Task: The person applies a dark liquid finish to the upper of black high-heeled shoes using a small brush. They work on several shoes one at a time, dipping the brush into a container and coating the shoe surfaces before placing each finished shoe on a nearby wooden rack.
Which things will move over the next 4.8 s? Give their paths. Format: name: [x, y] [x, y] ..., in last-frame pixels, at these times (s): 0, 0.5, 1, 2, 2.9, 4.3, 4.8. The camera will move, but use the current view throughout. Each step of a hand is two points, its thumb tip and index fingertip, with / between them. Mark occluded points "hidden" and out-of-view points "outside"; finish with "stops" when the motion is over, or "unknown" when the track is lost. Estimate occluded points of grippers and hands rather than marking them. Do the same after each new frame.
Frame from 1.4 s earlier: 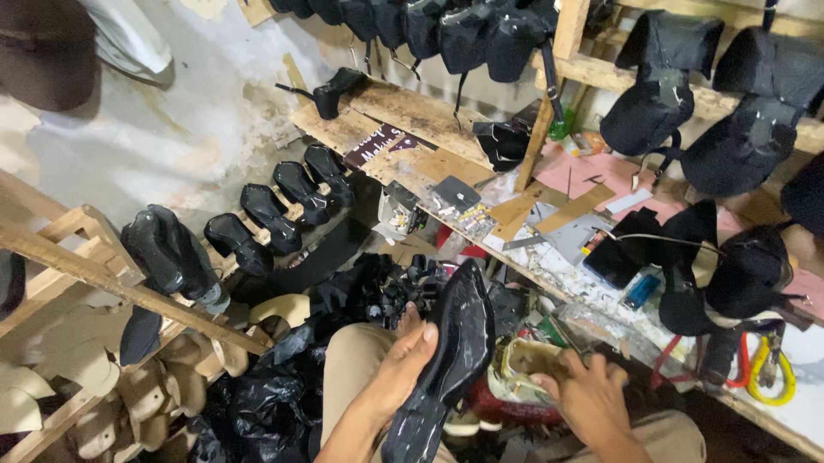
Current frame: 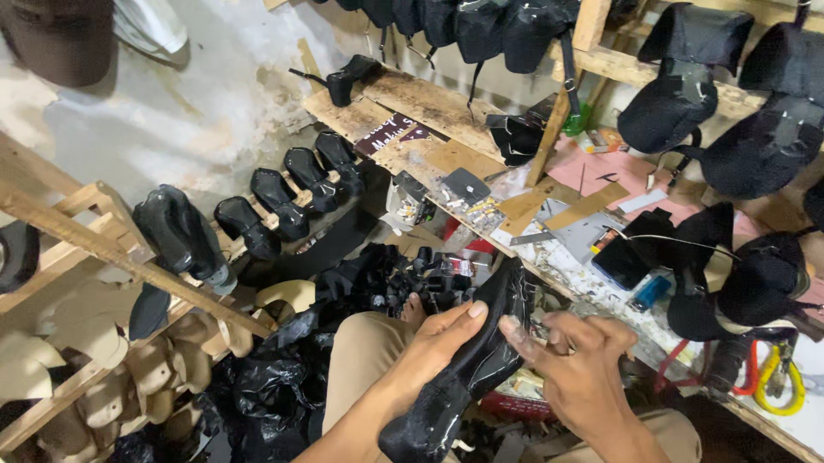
black high-heeled shoe: [463, 363] [461, 334] [456, 331] [439, 300] [371, 175] [378, 75] [380, 77]
left hand: [482, 306]/[501, 325] [460, 272]/[470, 270] [452, 275]/[462, 272] [407, 247]/[439, 245] [304, 206]/[285, 183] [341, 51]/[355, 48] [329, 58]/[333, 62]
right hand: [533, 356]/[498, 347] [511, 377]/[471, 351] [491, 378]/[467, 370] [498, 365]/[438, 338] [355, 250]/[424, 177] unknown

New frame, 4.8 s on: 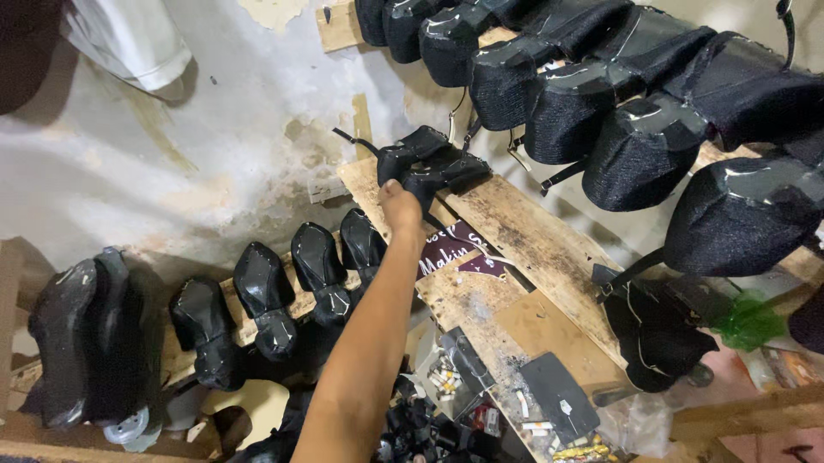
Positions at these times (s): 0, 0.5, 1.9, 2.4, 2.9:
black high-heeled shoe: [444, 177] [433, 199] stops
left hand: [381, 153]/[384, 154] [414, 199]/[389, 183] unknown

